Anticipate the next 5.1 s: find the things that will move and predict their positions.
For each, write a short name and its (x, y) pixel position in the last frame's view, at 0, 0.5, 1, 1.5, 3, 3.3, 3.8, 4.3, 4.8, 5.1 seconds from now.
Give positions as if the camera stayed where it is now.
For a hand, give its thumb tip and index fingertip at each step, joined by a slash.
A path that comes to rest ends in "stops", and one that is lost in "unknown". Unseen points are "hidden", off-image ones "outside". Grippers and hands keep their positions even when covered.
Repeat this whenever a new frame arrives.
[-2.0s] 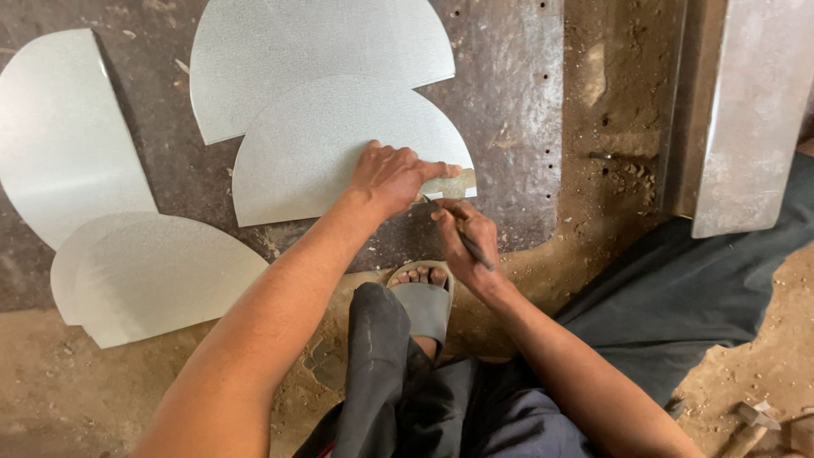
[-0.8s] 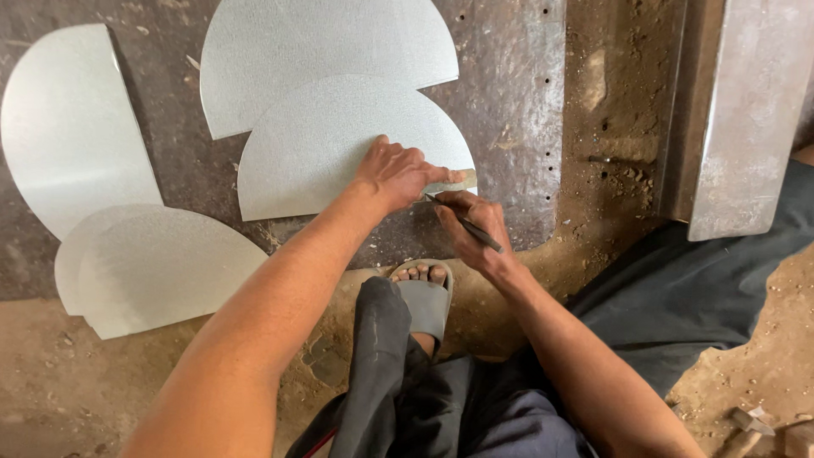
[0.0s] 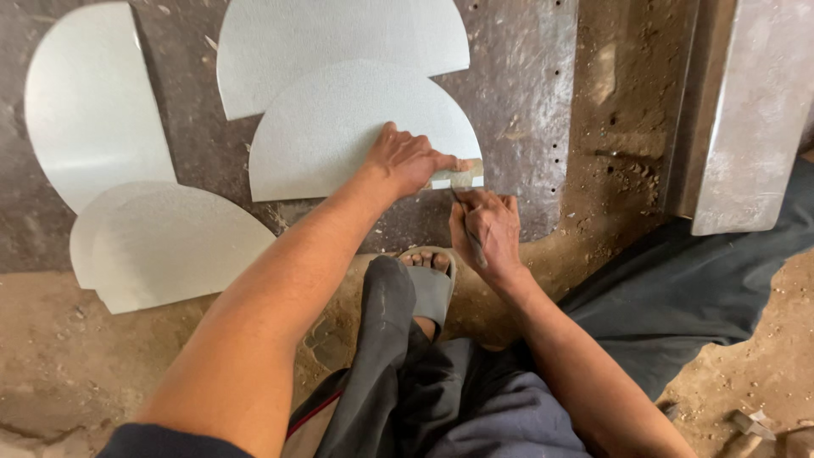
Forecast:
dark metal scriber: (471, 229) (474, 222) (501, 216) (489, 226) (533, 190) (520, 174) (492, 215) (502, 227) (465, 172) (545, 191)
small notched metal template: (458, 174) (455, 170) (456, 174) (455, 175) (464, 174) (471, 222) (462, 220) (478, 219) (431, 181) (442, 184)
semicircular metal sheet: (361, 132) (361, 132) (361, 132) (361, 132) (361, 132) (361, 132) (221, 66) (355, 132) stops
left hand: (422, 160)/(461, 170) (428, 165)/(463, 159) (424, 169)/(463, 166) (419, 168)/(459, 167) (446, 177)/(469, 171) (447, 225)/(466, 193) (240, 131)/(210, 105) (332, 180)/(343, 194) (402, 203)/(389, 178) (442, 200)/(445, 160)
right hand: (456, 206)/(459, 216) (463, 204)/(463, 210) (489, 192)/(486, 186) (481, 205)/(479, 204) (522, 181)/(502, 161) (498, 173)/(487, 165) (479, 226)/(493, 231) (488, 239)/(500, 227) (461, 195)/(475, 185) (519, 198)/(541, 221)

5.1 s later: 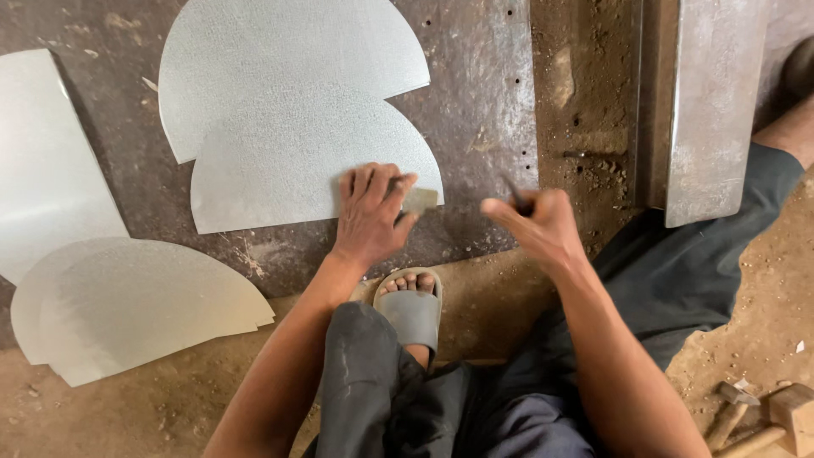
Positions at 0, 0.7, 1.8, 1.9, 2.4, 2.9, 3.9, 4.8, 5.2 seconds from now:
dark metal scriber: (516, 196) (506, 235) (507, 231) (507, 231) (492, 215) (485, 213) (484, 210) (437, 232) (439, 228)
small notched metal template: (413, 200) (425, 179) (424, 178) (424, 178) (425, 180) stops
left hand: (416, 216)/(414, 177) (432, 196)/(424, 172) (433, 197)/(425, 172) (432, 196)/(425, 172) (431, 197)/(424, 174) (393, 213)/(387, 182) (390, 206)/(382, 182) (392, 197)/(431, 169) (389, 197)/(430, 171)
right hand: (492, 205)/(516, 225) (491, 214)/(486, 218) (491, 211)/(486, 212) (492, 212)/(486, 213) (468, 194)/(466, 197) (462, 193)/(458, 188) (463, 192)/(459, 186) (415, 215)/(421, 233) (419, 208)/(415, 210)

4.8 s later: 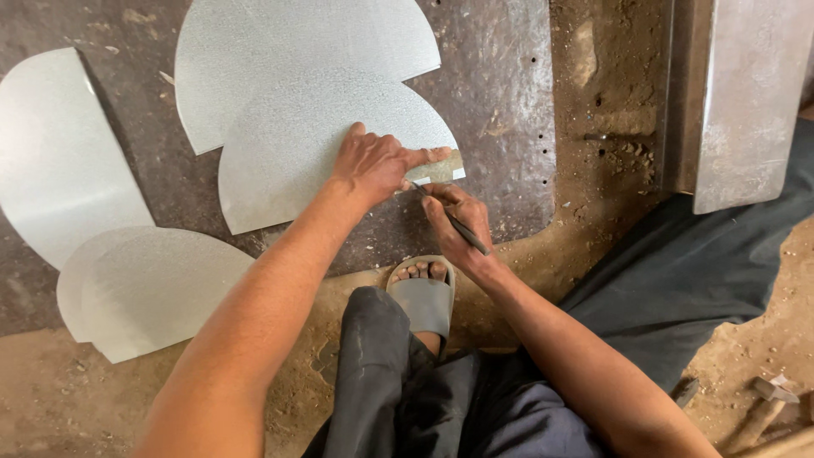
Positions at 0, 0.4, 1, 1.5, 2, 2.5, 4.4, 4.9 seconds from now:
dark metal scriber: (452, 219) (454, 214) (462, 208) (456, 204) (453, 228) (480, 211) (540, 204) hidden
right hand: (429, 201)/(436, 219) (433, 195)/(430, 197) (434, 188)/(431, 186) (434, 191)/(431, 186) (437, 206)/(444, 224) (468, 186)/(463, 179) (519, 167)/(512, 187) unknown

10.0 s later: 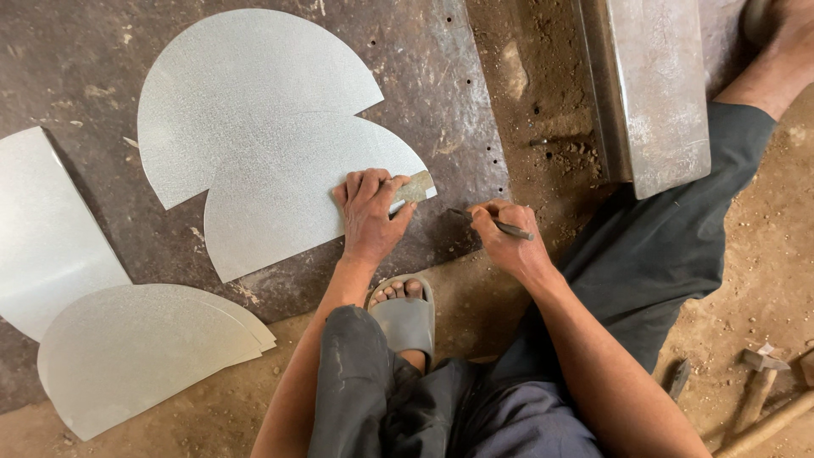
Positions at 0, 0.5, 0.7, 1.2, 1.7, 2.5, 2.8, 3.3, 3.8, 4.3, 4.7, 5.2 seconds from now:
dark metal scriber: (492, 224) (471, 202) (467, 205) (468, 206) (467, 205) (434, 226) (431, 246) (437, 225) (442, 220) (439, 244) (455, 223) (464, 212)
left hand: (413, 207)/(406, 183) (413, 206)/(406, 182) (411, 209)/(404, 181) (382, 219)/(376, 194) (372, 190)/(421, 170) (377, 192)/(418, 182) (377, 193)/(417, 183) (377, 199)/(419, 179) (370, 191)/(418, 184) (376, 196)/(419, 186) (375, 189)/(412, 183) (376, 188)/(420, 183)
right hand: (481, 209)/(478, 215) (450, 187)/(449, 187) (448, 190)/(446, 188) (446, 192)/(445, 188) (444, 189)/(444, 186) (414, 210)/(410, 209) (411, 227)/(410, 229) (419, 211)/(415, 212) (419, 209)/(430, 224) (421, 223)/(432, 242) (437, 209)/(429, 209) (449, 193)/(442, 194)

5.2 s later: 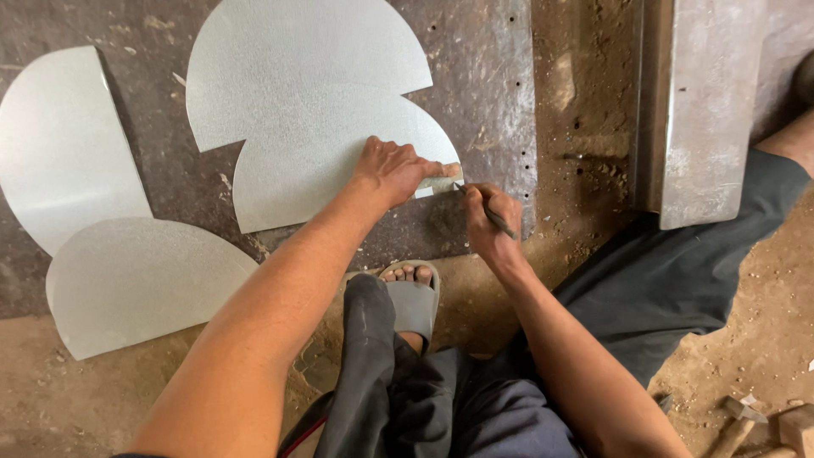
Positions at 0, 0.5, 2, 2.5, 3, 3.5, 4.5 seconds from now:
dark metal scriber: (486, 211) (491, 222) (505, 173) (493, 175) (475, 207) (490, 227) (505, 232)
small notched metal template: (438, 182) (441, 181) (449, 223) (449, 223) (444, 225) (454, 231) (430, 172)
semicircular metal sheet: (341, 156) (341, 156) (341, 156) (347, 159) (175, 93) (326, 156) (330, 168)
left hand: (404, 171)/(447, 176) (408, 167)/(449, 171) (424, 234)/(444, 210) (391, 213)/(364, 164) (224, 188)/(236, 202) (316, 203)/(336, 218) (435, 191)/(427, 165)
right hand: (475, 190)/(467, 189) (479, 198)/(473, 192) (484, 172)/(472, 167) (473, 161)/(466, 156) (476, 206)/(477, 224) (476, 234)/(481, 226) (493, 206)/(486, 221)

